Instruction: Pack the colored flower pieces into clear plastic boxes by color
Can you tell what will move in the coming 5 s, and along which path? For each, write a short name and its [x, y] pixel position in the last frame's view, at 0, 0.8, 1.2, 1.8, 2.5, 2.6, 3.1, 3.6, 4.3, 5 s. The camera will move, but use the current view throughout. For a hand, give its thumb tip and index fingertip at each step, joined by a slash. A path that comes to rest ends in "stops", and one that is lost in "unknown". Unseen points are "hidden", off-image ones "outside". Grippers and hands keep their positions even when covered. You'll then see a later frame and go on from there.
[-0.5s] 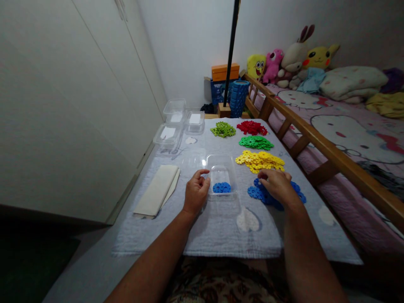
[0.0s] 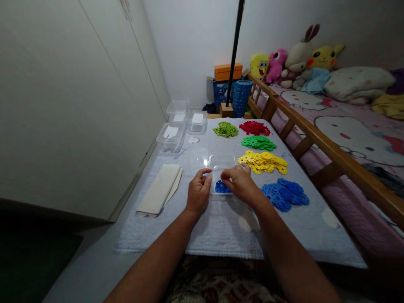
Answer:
blue flower piece: hidden [253, 191] [251, 185] [219, 185] hidden hidden hidden hidden hidden hidden
blue flower piece: hidden hidden hidden hidden [264, 192] [264, 192] [265, 195] [230, 183] hidden hidden
right hand: [224, 180]/[220, 182] [256, 194]/[255, 189] [255, 182]/[252, 184] [220, 181]/[217, 182] [264, 196]/[260, 190] [265, 198]/[261, 191] [264, 195]/[263, 192] [234, 181]/[233, 180] [258, 176]/[254, 174] [259, 187]/[255, 189]

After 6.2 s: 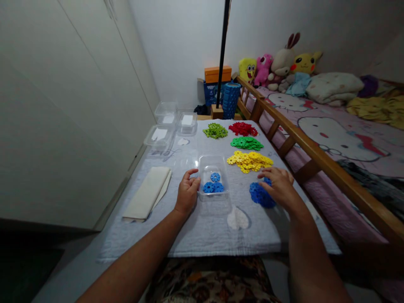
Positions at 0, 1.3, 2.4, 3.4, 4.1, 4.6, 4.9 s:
blue flower piece: hidden hidden [269, 186] [216, 175] stops
blue flower piece: hidden hidden hidden hidden hidden [264, 194] [256, 187]
right hand: [261, 181]/[257, 179] [216, 173]/[211, 172] [265, 188]/[263, 185] [222, 171]/[216, 169] [266, 188]/[263, 185] [261, 197]/[258, 192] [254, 187]/[253, 188]

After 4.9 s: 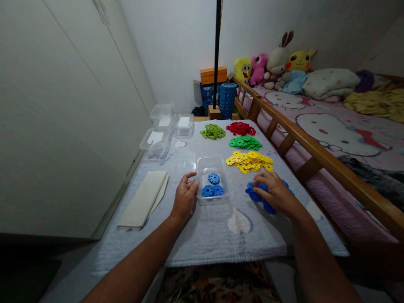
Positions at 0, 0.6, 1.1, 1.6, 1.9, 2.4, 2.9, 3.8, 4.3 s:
blue flower piece: [255, 189] [210, 178] stops
blue flower piece: hidden hidden hidden [258, 192] [259, 192] [219, 177] [214, 178] stops
right hand: [254, 188]/[253, 189] [217, 173]/[214, 174] [255, 180]/[251, 177] [257, 196]/[253, 188] [260, 194]/[254, 189] [221, 174]/[218, 173] [226, 167]/[222, 165] [254, 192]/[251, 189] [254, 192]/[253, 188]

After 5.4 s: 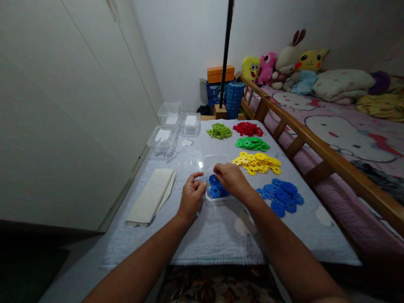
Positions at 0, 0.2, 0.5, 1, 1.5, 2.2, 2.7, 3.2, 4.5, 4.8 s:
blue flower piece: hidden hidden hidden [260, 191] [224, 170] [221, 174] [221, 174] [221, 174] hidden hidden
blue flower piece: hidden hidden hidden hidden hidden hidden [267, 190] [246, 178] hidden hidden
right hand: [216, 175]/[214, 175] [227, 169]/[223, 168] [259, 187]/[255, 182] [262, 191]/[260, 193] [223, 167]/[223, 171] [260, 173]/[256, 173] [269, 193]/[264, 187] [248, 175]/[247, 178] [275, 202]/[268, 196] [275, 206]/[269, 199]

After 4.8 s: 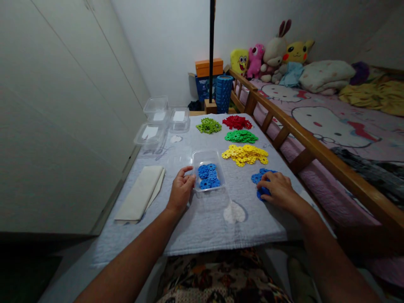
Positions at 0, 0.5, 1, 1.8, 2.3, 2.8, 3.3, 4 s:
pile of blue flower pieces: [266, 183] [266, 183] [266, 183] [266, 183] [261, 180] [244, 181] stops
blue flower piece: [262, 192] [244, 180] [210, 165] hidden hidden hidden hidden hidden
blue flower piece: hidden hidden hidden hidden hidden [273, 186] [272, 186] [247, 174]
right hand: [263, 195]/[257, 189] [243, 178]/[244, 180] [211, 162]/[209, 164] [264, 174]/[265, 169] [253, 181]/[257, 172] [236, 182]/[237, 173] [265, 186]/[267, 174] [243, 175]/[241, 169]

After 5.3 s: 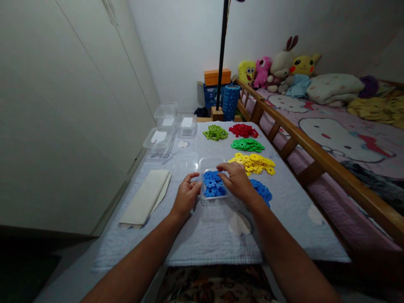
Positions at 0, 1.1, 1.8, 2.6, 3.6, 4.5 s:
blue flower piece: hidden [239, 186] [215, 176] hidden hidden hidden
blue flower piece: hidden hidden hidden [254, 180] [220, 181] hidden
right hand: [219, 174]/[215, 170] [241, 184]/[241, 186] [216, 170]/[215, 171] [251, 184]/[249, 180] [225, 180]/[222, 181] [243, 182]/[243, 181]

